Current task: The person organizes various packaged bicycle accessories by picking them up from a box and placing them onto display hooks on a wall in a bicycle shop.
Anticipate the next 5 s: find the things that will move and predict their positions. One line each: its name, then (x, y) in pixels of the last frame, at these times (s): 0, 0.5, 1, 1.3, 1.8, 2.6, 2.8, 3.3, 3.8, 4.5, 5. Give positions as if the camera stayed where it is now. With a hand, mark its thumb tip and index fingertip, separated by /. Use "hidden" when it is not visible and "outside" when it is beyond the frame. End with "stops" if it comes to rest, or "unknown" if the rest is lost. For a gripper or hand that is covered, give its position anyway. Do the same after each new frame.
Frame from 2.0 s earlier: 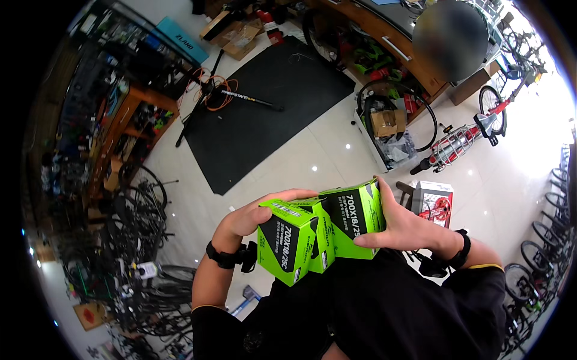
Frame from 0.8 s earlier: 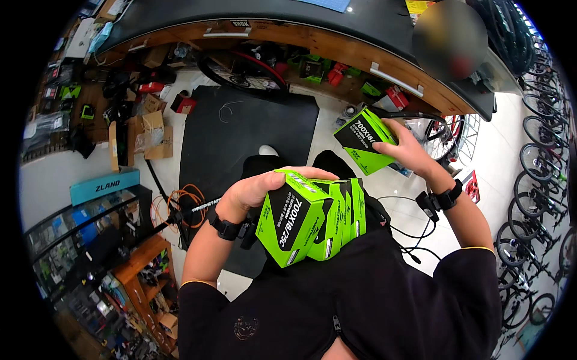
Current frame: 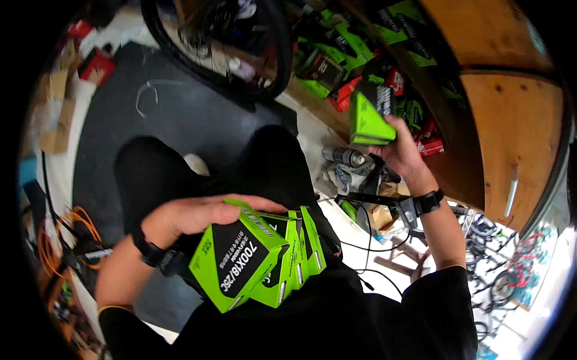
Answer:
green and black inner tube boxes: (371, 113) (436, 89) (431, 83) (427, 88) (443, 97) stops
green and black inner tube boxes: (305, 245) (325, 226) (330, 223) (336, 223) (341, 222) (339, 223) (343, 222) (321, 217) (309, 225) (393, 105) (455, 140)
stack of green and black inner tube boxes: (245, 256) (274, 242) (279, 238) (284, 237) (292, 236) (297, 236) (301, 231) (286, 226) (300, 243) (289, 252) (287, 247)
left hand: (240, 211)/(283, 214) (270, 212)/(301, 204) (271, 201)/(298, 201) (289, 195)/(301, 203) (290, 197)/(302, 201) (302, 190)/(295, 200) (311, 183)/(303, 195) (274, 169)/(298, 188) (304, 229)/(291, 194) (279, 274)/(282, 213) (275, 259)/(283, 211)
right hand: (388, 116)/(375, 120) (438, 92)/(446, 95) (430, 88)/(441, 80) (430, 92)/(439, 73) (440, 100)/(451, 92) (402, 108)/(408, 91) (355, 226)/(350, 178) (315, 234)/(316, 176) (310, 214)/(303, 179) (400, 104)/(394, 101) (453, 133)/(463, 122)

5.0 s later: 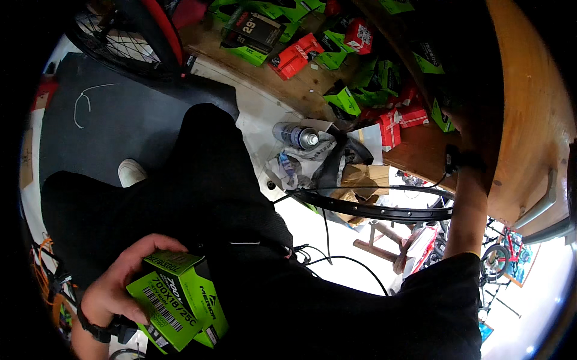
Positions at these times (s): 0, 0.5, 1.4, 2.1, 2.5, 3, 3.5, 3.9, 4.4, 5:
green and black inner tube boxes: (444, 113) (438, 96) hidden hidden hidden hidden hidden hidden hidden hidden
stack of green and black inner tube boxes: (177, 301) (188, 302) (181, 229) (253, 142) (368, 86) (439, 106) hidden hidden hidden hidden
left hand: (151, 325)/(181, 245) (162, 319)/(186, 245) (126, 254)/(150, 158) (211, 49)/(256, 69) (205, 89)/(216, 111) (193, 149)/(199, 153) (108, 265)/(87, 199) (104, 286)/(100, 219) (77, 299)/(80, 237) outside/(170, 346)
right hand: (441, 105)/(453, 93) (439, 91)/(447, 81) (400, 72)/(408, 63) (259, 178)/(276, 87) (357, 92)/(359, 28) (433, 94)/(444, 78) (421, 103)/(430, 92) (409, 111)/(417, 106) (385, 125)/(393, 129) (378, 355)/(382, 339)

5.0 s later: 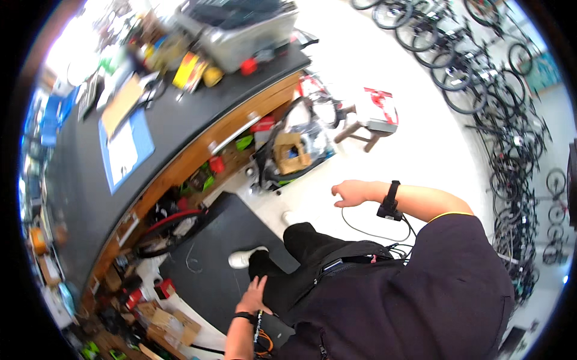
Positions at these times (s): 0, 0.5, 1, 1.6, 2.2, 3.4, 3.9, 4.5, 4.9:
left hand: (270, 314)/(266, 277) (318, 276)/(301, 266) (374, 267)/(364, 269) (414, 170)/(408, 174) (397, 82)/(393, 86) outside/(303, 4) outside outside (205, 7)/(206, 11)
right hand: (338, 205)/(338, 195) (448, 207)/(446, 210) (461, 188)/(457, 186) (477, 147)/(471, 149) (444, 52)/(440, 52) outside outside outside/(163, 1) (161, 18)/(158, 24)

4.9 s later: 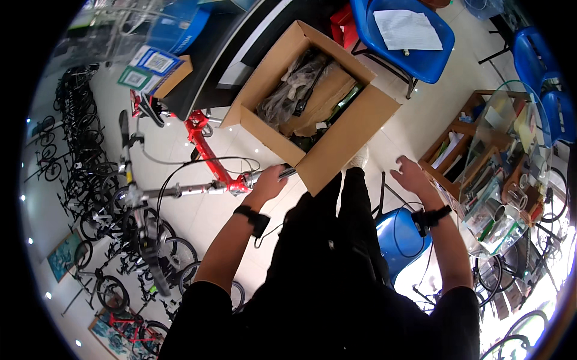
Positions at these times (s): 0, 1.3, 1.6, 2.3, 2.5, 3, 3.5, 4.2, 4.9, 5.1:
black kickstand without wrapping: (307, 94) (307, 94) (307, 94) (320, 94) (329, 104) (331, 118) (349, 120) (353, 120) (363, 112) (348, 131)
kickstand in clear plastic bag: hidden hidden hidden hidden hidden hidden (292, 91) (313, 103) (322, 116) (328, 127)
small crumpled plastic wrapper: hidden (313, 95) (331, 104) (329, 114) stops
left hand: (287, 178)/(283, 170) (302, 104)/(301, 100) (326, 115)/(323, 111) (315, 113)/(310, 108) (328, 120)/(327, 119) (321, 105)/(331, 109) (296, 96)/(292, 88) (311, 114)/(305, 107) (319, 134)/(328, 133) (320, 145)/(330, 142)
right hand: (393, 170)/(399, 161) (341, 123)/(364, 121) (341, 122)/(365, 119) (338, 124)/(365, 120) (351, 123)/(365, 115) (344, 114)/(342, 108) (353, 123)/(351, 135) (353, 119)/(347, 127) (359, 121)/(363, 127) (358, 136)/(358, 127)

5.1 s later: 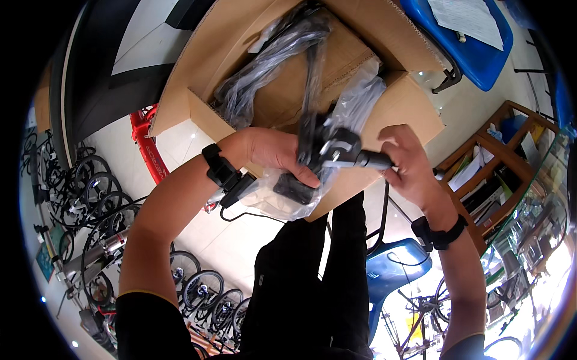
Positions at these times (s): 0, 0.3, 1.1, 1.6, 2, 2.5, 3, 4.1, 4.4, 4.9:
black kickstand without wrapping: (365, 159) (350, 196) (419, 137) (415, 140) (390, 149) (414, 145) (410, 137) (415, 130) (372, 152) (365, 134)
kickstand in clear plastic bag: (329, 144) (341, 173) (393, 138) (389, 139) (372, 131) (395, 137) (386, 136) (391, 128) hidden hidden
kickstand in clear plastic bag: (313, 81) (313, 81) (311, 68) (327, 142) (352, 197) (385, 202) (388, 200) (382, 206) hidden hidden
bundle of plastic-wrapped kickstands: (266, 65) (266, 65) (266, 65) (266, 65) (266, 65) (266, 65) (275, 62) (298, 143) (342, 172) (342, 177)
left hand: (311, 183)/(330, 171) (301, 193)/(333, 165) (310, 91)/(298, 91) (327, 144)/(332, 149) (353, 216)/(348, 206) (340, 129)/(324, 117) (271, 77)/(264, 66) (293, 172)/(305, 154) (330, 231)/(339, 211) (336, 242)/(344, 216)
right hand: (381, 169)/(386, 156) (370, 192)/(373, 177) (394, 164)/(397, 159) (385, 168)/(390, 158) (363, 153)/(360, 147) (384, 165)/(389, 160) (382, 171)/(387, 151) (380, 159)/(383, 155) (353, 142)/(345, 136) (356, 144)/(351, 141)

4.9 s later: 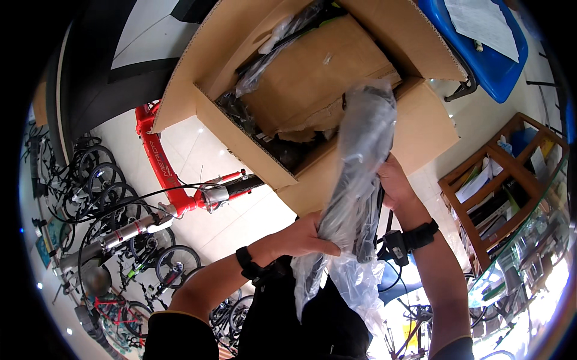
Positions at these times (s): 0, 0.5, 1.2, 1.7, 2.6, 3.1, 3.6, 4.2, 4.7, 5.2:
large open cardboard box: (308, 94) (308, 94) (308, 94) (308, 94) (308, 94) (308, 94) (307, 82) (303, 85) (304, 95) (303, 92)
black kickstand without wrapping: (377, 143) (370, 122) (364, 130) (363, 108) (381, 126) (388, 135) (377, 87) (369, 86) (379, 77) (381, 80)
bundle of plastic-wrapped kickstands: (353, 193) (365, 186) (355, 186) (360, 181) (377, 161) (389, 162) (394, 115) (380, 111) (380, 106) (376, 106)
left hand: (340, 253)/(350, 226) (346, 237)/(351, 216) (332, 196)/(330, 176) (341, 202)/(344, 185) (341, 198)/(349, 199) (355, 228)/(359, 208) (290, 187)/(290, 165) (306, 184)/(303, 173) (272, 187)/(265, 177) (277, 105)/(271, 90)
right hand: (367, 152)/(362, 149) (383, 154)/(376, 140) (379, 179)/(368, 163) (372, 171)/(366, 162) (355, 177)/(358, 152) (365, 173)/(375, 144) (387, 139)/(397, 116) (384, 132)/(394, 110) (388, 125)/(399, 103) (389, 128)/(399, 107)

